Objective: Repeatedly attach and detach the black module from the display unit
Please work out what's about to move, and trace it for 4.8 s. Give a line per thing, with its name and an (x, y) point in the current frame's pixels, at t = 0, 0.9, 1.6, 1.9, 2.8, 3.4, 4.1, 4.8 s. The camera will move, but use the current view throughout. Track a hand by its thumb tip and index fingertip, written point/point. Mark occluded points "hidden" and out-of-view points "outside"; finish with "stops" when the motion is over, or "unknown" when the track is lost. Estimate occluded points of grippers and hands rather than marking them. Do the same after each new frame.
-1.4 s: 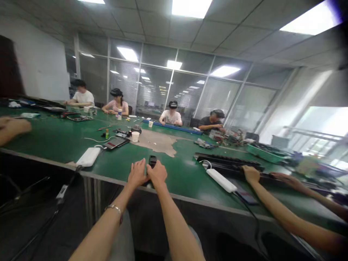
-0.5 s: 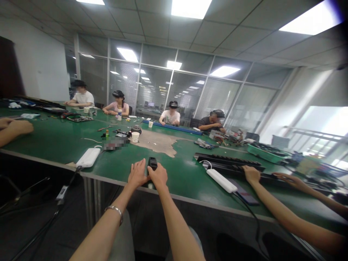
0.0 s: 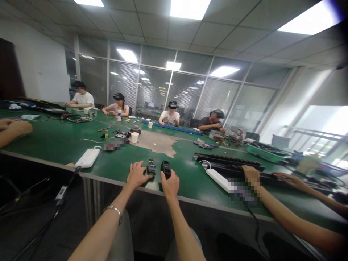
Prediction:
small black module: (166, 170) (157, 160) (151, 164) (151, 164) (165, 166) (165, 170) (151, 160) (151, 164)
left hand: (153, 176)/(148, 170) (150, 174)/(148, 171) (147, 170)/(146, 172) (139, 170)/(141, 168) (153, 176)/(146, 168) (152, 175)/(148, 171) (148, 173)/(146, 171) (147, 170)/(144, 161)
right hand: (164, 172)/(171, 170) (155, 162)/(160, 161) (148, 167)/(154, 167) (148, 167)/(154, 167) (164, 168)/(170, 166) (163, 175)/(170, 171) (149, 162)/(156, 162) (148, 164)/(155, 164)

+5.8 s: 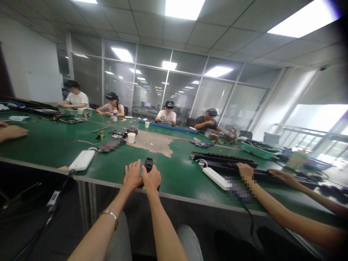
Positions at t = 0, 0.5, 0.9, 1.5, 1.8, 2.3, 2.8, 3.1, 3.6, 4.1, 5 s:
small black module: (148, 165) (166, 166) (165, 171) (153, 161) (149, 163) (149, 168) (154, 160) (166, 170) (164, 171) (158, 161) (150, 166)
left hand: (142, 170)/(141, 160) (150, 177)/(145, 171) (150, 177)/(146, 172) (150, 176)/(146, 172) (147, 175)/(145, 173) (141, 172)/(139, 160) (148, 177)/(142, 164) (152, 178)/(145, 171) (152, 178)/(147, 171) (151, 178)/(147, 172) (144, 174)/(143, 165)
right hand: (145, 166)/(152, 167) (164, 168)/(171, 167) (162, 174)/(173, 170) (151, 162)/(156, 164) (145, 164)/(152, 165) (145, 172)/(153, 169) (152, 164)/(157, 161) (163, 171)/(169, 169) (160, 176)/(169, 172) (156, 164)/(159, 164) (145, 171)/(153, 168)

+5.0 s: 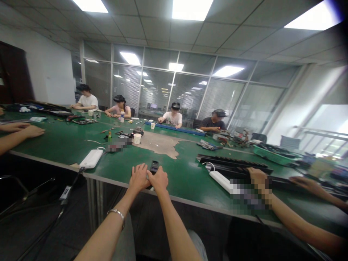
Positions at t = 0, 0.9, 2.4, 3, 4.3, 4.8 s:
small black module: (154, 167) (171, 173) (154, 168) (154, 166) (170, 170) (155, 163)
left hand: (149, 175)/(148, 166) (156, 179)/(151, 173) (149, 175)/(149, 168) (150, 177)/(150, 171) (155, 179)/(151, 173) (154, 178)/(150, 173)
right hand: (149, 172)/(157, 170) (167, 176)/(175, 173) (150, 172)/(157, 171) (151, 169)/(156, 167) (168, 173)/(172, 171) (152, 164)/(157, 165)

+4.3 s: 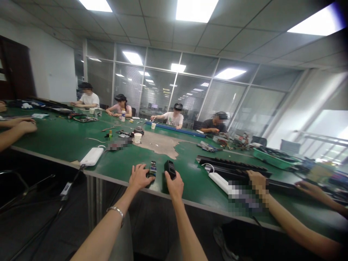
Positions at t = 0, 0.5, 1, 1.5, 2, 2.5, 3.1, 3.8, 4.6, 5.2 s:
small black module: (170, 170) (155, 162) (153, 167) (154, 168) (161, 161) (163, 163) (166, 165) (155, 163) (154, 168) (154, 167)
left hand: (155, 177)/(151, 172) (154, 176)/(151, 172) (149, 174)/(147, 162) (149, 173)/(148, 164) (154, 176)/(149, 167) (156, 177)/(151, 170) (154, 177)/(151, 171) (152, 175)/(150, 171) (150, 174)/(149, 170) (151, 175)/(151, 169)
right hand: (168, 172)/(172, 171) (153, 163)/(157, 164) (150, 171)/(156, 170) (151, 172)/(157, 169) (159, 166)/(164, 163) unknown

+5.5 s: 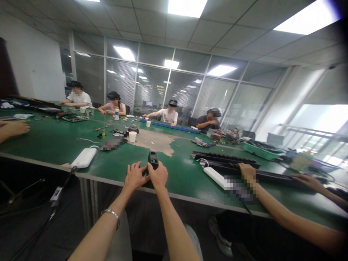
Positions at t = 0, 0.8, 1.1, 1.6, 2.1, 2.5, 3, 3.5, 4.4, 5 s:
small black module: (153, 160) (170, 171) (165, 164) (156, 164) (155, 169) (153, 167) (173, 174) (170, 168) (152, 170) (163, 162)
left hand: (150, 175)/(148, 168) (149, 173)/(149, 171) (153, 177)/(149, 172) (153, 177)/(150, 173) (151, 182)/(149, 167) (150, 181)/(151, 165) (155, 182)/(151, 167) (155, 183)/(152, 168) (148, 179)/(147, 162) (154, 181)/(148, 161)
right hand: (152, 164)/(157, 164) (167, 176)/(173, 174) (163, 167)/(167, 165) (154, 168)/(158, 168) (152, 172)/(159, 170) (151, 169)/(157, 168) (171, 176)/(178, 174) (168, 171)/(172, 170) (149, 174)/(157, 172) (161, 167)/(168, 162)

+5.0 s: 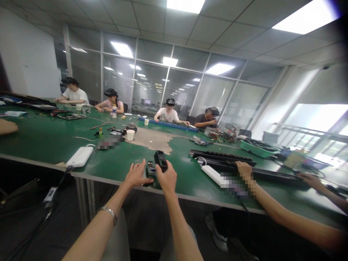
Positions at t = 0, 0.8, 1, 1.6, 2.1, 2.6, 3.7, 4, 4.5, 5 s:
small black module: (161, 160) (164, 168) (156, 164) (150, 165) (149, 167) (154, 161) (169, 169) (155, 163) (150, 167) (151, 163)
right hand: (159, 166)/(165, 161) (163, 172)/(168, 168) (155, 167)/(161, 163) (148, 169)/(154, 168) (146, 171)/(154, 169) (153, 165)/(158, 162) (168, 173)/(172, 169) (154, 166)/(159, 162) (148, 172)/(155, 170) (150, 165)/(156, 163)

